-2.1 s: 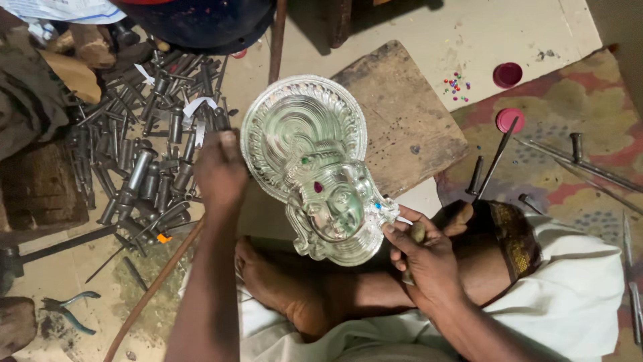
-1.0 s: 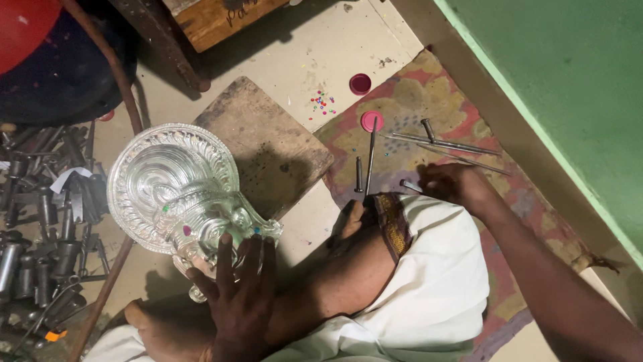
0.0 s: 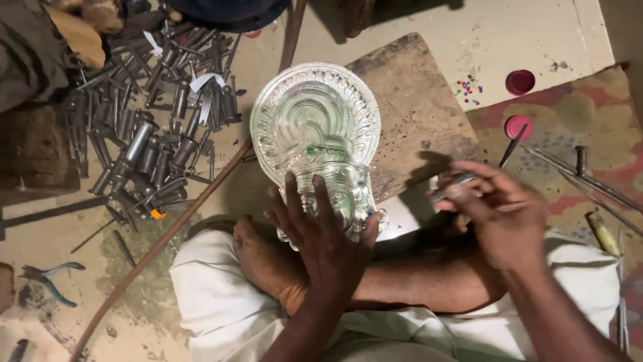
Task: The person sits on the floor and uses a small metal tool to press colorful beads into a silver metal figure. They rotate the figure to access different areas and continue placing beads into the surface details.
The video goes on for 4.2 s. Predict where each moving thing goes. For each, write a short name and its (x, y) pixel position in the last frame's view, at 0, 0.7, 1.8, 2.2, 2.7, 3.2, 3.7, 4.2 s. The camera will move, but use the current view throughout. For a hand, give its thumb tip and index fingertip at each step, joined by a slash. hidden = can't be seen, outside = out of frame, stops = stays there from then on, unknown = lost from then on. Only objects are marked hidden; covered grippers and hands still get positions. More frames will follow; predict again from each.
silver deity face figure: (318, 151) (299, 145) (301, 144) (311, 142) (315, 137) (309, 135) (306, 139) (308, 134)
thin metal file: (510, 149) (510, 149) (510, 149) (463, 176) (402, 211) (383, 212) (379, 207) (377, 196)
short steel punch: (451, 187) (304, 194) hidden hidden hidden hidden hidden hidden
left hand: (379, 212)/(317, 179) (365, 210)/(315, 183) (341, 234)/(349, 216) (351, 239)/(356, 225) (365, 225)/(369, 207) (367, 219)/(367, 196) stops
right hand: (457, 191)/(456, 168) (383, 194)/(369, 171) (523, 162)/(526, 159) (509, 148)/(524, 141) (406, 237)/(406, 214) (391, 237)/(389, 215) (388, 240)/(383, 218) (387, 235)/(379, 209)

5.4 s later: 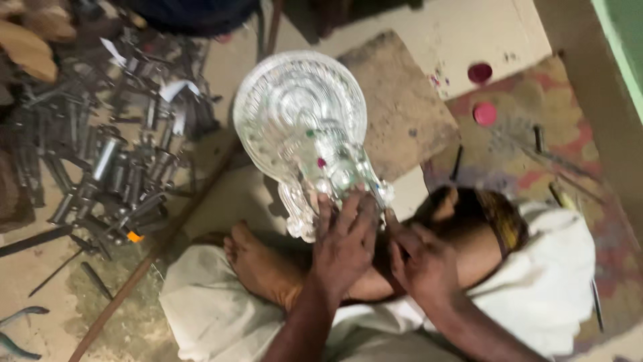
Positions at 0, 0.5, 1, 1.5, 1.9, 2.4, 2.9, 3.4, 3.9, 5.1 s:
thin metal file: (383, 204) (388, 201) (379, 192) (374, 182) (410, 191) (383, 196) (379, 194) (395, 182) (379, 189) (392, 201)
left hand: (371, 217)/(374, 197) (369, 216)/(368, 197) (370, 217)/(368, 197) (367, 225)/(368, 203) (369, 222)/(370, 202) (368, 222)/(368, 202) (371, 220)/(370, 203) (372, 222)/(368, 203) (365, 217)/(365, 198) (388, 233)/(368, 190)
right hand: (386, 223)/(381, 198) (402, 229)/(400, 207) (393, 230)/(385, 203) (387, 223)/(379, 195) (412, 211)/(412, 189) (396, 225)/(390, 205) (396, 224)/(385, 196) (407, 207)/(403, 187) (395, 219)/(386, 196) (397, 218)/(391, 194)

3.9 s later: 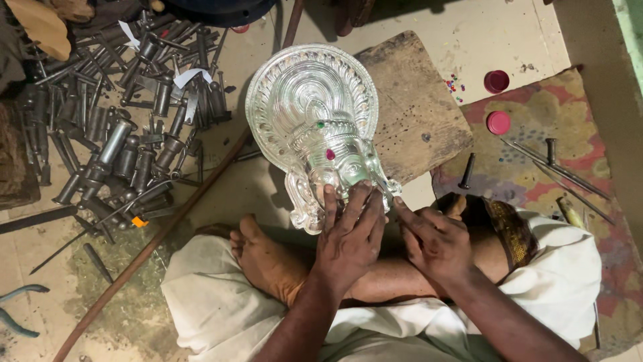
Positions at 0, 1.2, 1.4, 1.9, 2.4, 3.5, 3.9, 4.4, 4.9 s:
silver deity face figure: (320, 133) (326, 144) (340, 142) (342, 136) (335, 137) (332, 143) (335, 133) (335, 136) (330, 141)
thin metal file: (391, 194) (401, 207) (406, 198) (366, 189) (363, 189) (361, 201) (364, 196) (365, 205) (365, 191)
left hand: (375, 221)/(377, 202) (398, 239)/(380, 194) (375, 208)/(374, 181) (372, 195)/(382, 188) (368, 193)/(374, 193) (368, 194)/(375, 190) (369, 197)/(377, 193) (370, 195)/(377, 193) (365, 195)/(374, 193)
right hand: (405, 225)/(397, 202) (407, 224)/(402, 200) (411, 222)/(407, 197) (378, 221)/(370, 198) (375, 227)/(370, 198) (374, 232)/(370, 201) (374, 229)/(370, 197) (377, 236)/(371, 206) (381, 223)/(372, 199)

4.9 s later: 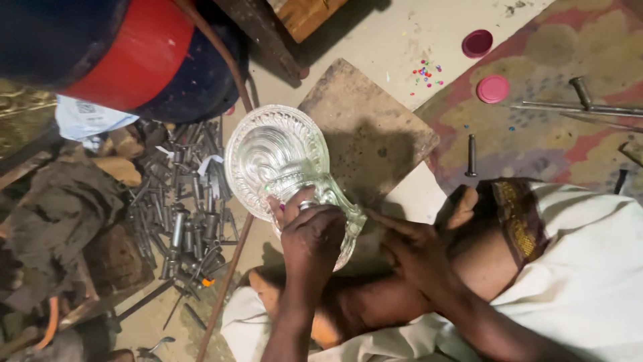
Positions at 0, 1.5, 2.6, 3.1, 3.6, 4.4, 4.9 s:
silver deity face figure: (287, 183) (288, 175) (288, 183) (295, 187) (308, 191) (367, 295) (326, 320)
thin metal file: (359, 207) (349, 208) (387, 185) (397, 228) (414, 216) (370, 169) (377, 173)
left hand: (340, 217)/(343, 214) (341, 222)/(343, 217) (336, 218)/(336, 213) (279, 184)/(254, 163) (234, 128)/(252, 135) (321, 360)/(325, 335) (313, 254)/(301, 245)
right hand: (383, 234)/(370, 212) (380, 254)/(363, 225) (407, 209)/(396, 190) (389, 248)/(397, 242) (391, 239)/(403, 232) (382, 202)/(382, 189) (388, 202)/(387, 194)

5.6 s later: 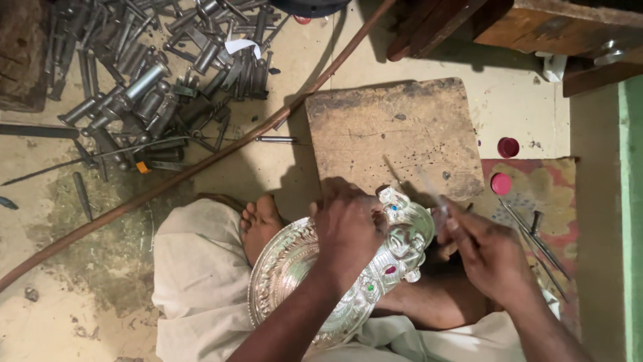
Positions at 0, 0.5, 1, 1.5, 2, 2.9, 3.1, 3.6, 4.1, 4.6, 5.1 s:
silver deity face figure: (340, 271) (332, 272) (330, 271) (329, 273) (330, 272) (334, 271) (334, 272) (329, 269) stops
thin metal file: (435, 196) (395, 216) (392, 217) (392, 216) (387, 212) (417, 202) (402, 215) (394, 214) (387, 213) (383, 211) (380, 209)
left hand: (376, 221)/(375, 218) (381, 231)/(385, 225) (377, 234)/(381, 220) (378, 241)/(379, 225) (382, 240)/(379, 222) (385, 245)/(382, 230) (388, 241)/(385, 233) (382, 247)/(374, 228) (383, 243)/(376, 237) (384, 247)/(381, 233) (383, 248)/(378, 246)
right hand: (449, 231)/(443, 201) (433, 249)/(415, 226) (430, 256)/(405, 227) (435, 255)/(408, 226) (437, 252)/(406, 221) (444, 239)/(428, 209) (437, 251)/(418, 223) (445, 248)/(407, 219) (439, 249)/(408, 223) (436, 251)/(403, 219) (433, 250)/(402, 221)

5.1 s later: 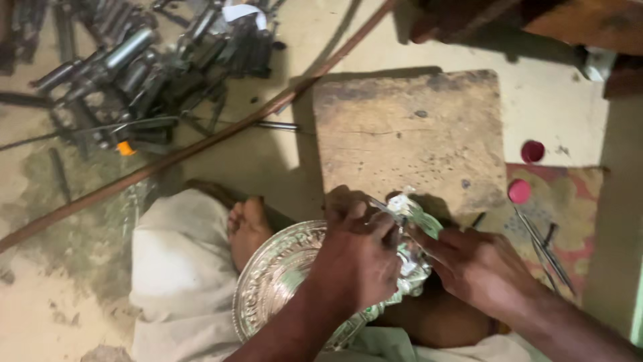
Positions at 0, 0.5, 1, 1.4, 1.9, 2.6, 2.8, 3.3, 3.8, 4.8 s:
thin metal file: (393, 216) (425, 222) (405, 225) (391, 220) (426, 215) (393, 223) (393, 224) (424, 209) (421, 223) (408, 234)
left hand: (394, 264)/(388, 260) (391, 265)/(382, 264) (393, 260)/(380, 260) (384, 278)/(382, 268) (388, 270)/(382, 262) (393, 267)/(387, 256) (392, 268)/(384, 248) (394, 264)/(390, 241) (402, 242)/(394, 216) (401, 234)/(396, 225)
right hand: (445, 268)/(416, 234) (458, 257)/(441, 230) (442, 270)/(421, 240) (433, 265)/(409, 231) (452, 252)/(438, 221) (446, 271)/(418, 238) (444, 271)/(418, 237) (459, 250)/(446, 228) (440, 254)/(426, 230) (436, 266)/(416, 244)

